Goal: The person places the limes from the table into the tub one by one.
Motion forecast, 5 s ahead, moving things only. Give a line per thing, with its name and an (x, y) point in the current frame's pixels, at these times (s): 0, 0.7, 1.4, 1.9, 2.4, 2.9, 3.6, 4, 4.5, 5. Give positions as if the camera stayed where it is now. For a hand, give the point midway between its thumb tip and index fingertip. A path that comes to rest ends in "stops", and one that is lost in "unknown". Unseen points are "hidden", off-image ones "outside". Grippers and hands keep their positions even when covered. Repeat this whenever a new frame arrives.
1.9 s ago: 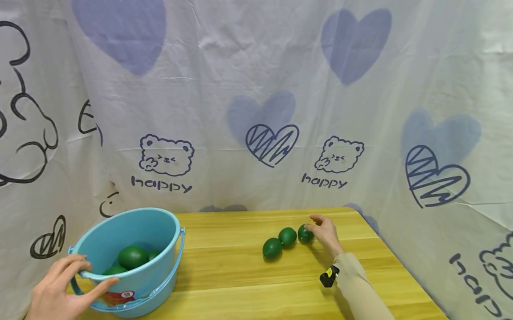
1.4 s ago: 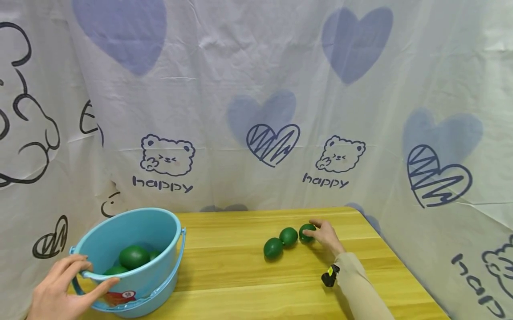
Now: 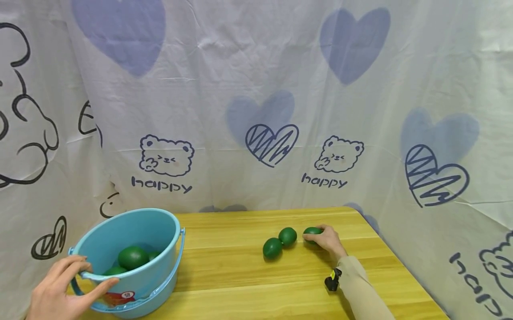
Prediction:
green lime: (313, 235) (315, 228) (301, 224) (288, 225) (266, 227) (239, 228) (216, 222) (200, 219) (182, 218) (167, 221)
right hand: (305, 228) (302, 223) (288, 219) (275, 220) (253, 223) (228, 225) (206, 221) (193, 218) (175, 217) (167, 215)

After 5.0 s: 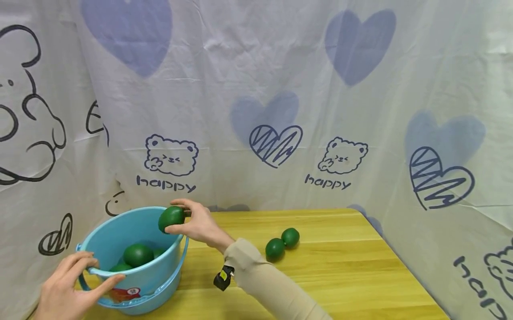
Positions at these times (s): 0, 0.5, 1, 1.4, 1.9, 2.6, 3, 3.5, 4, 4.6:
green lime: (172, 220) (164, 246) stops
right hand: (171, 214) (180, 214) (194, 219) (205, 221) (219, 223) (238, 223) (255, 220) (280, 217) (291, 222) (288, 226)

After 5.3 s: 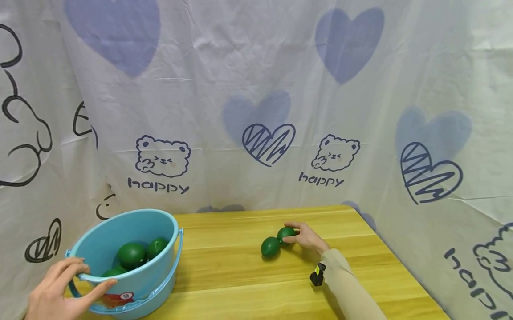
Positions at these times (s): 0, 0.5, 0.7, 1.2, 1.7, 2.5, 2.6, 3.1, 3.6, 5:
green lime: (286, 236) (294, 236) (295, 237) (298, 235) (301, 229) (290, 220) (287, 219) (269, 216) (254, 218) (217, 213)
right hand: (280, 227) (287, 229) (288, 229) (289, 230) (291, 224) (280, 215) (277, 214) (258, 213) (245, 215) (211, 212)

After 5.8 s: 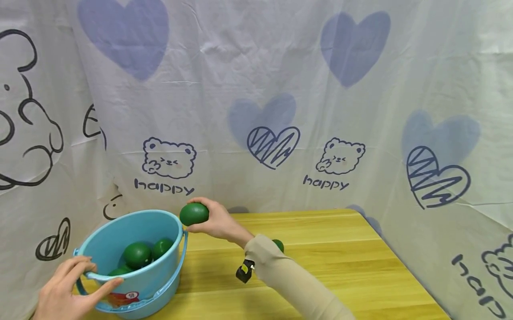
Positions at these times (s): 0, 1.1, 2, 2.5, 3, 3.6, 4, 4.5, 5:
green lime: (194, 214) (168, 215) (146, 234) stops
right hand: (189, 214) (167, 213) (178, 214) (201, 222) (213, 225) (236, 225) (258, 226) (270, 229) (268, 240)

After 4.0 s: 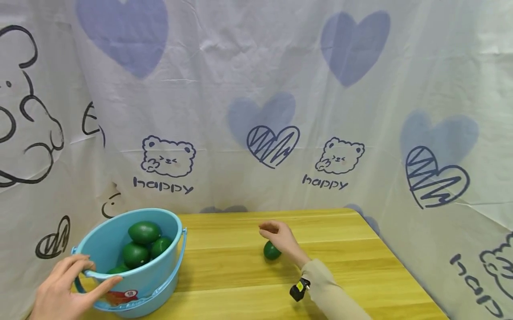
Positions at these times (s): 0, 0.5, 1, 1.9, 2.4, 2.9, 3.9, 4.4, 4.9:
green lime: (272, 250) (272, 250) (272, 252) (272, 252) (270, 244) (265, 239) (235, 238) (219, 234) (203, 228)
right hand: (257, 225) (269, 228) (267, 239) (264, 249) (261, 244) (254, 239) (226, 238) (210, 234) (194, 228)

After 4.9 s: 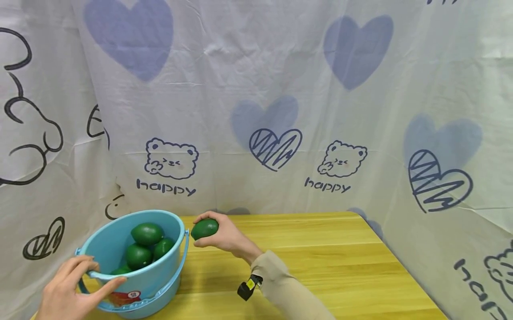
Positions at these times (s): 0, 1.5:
green lime: (204, 229) (153, 239)
right hand: (196, 230) (151, 236)

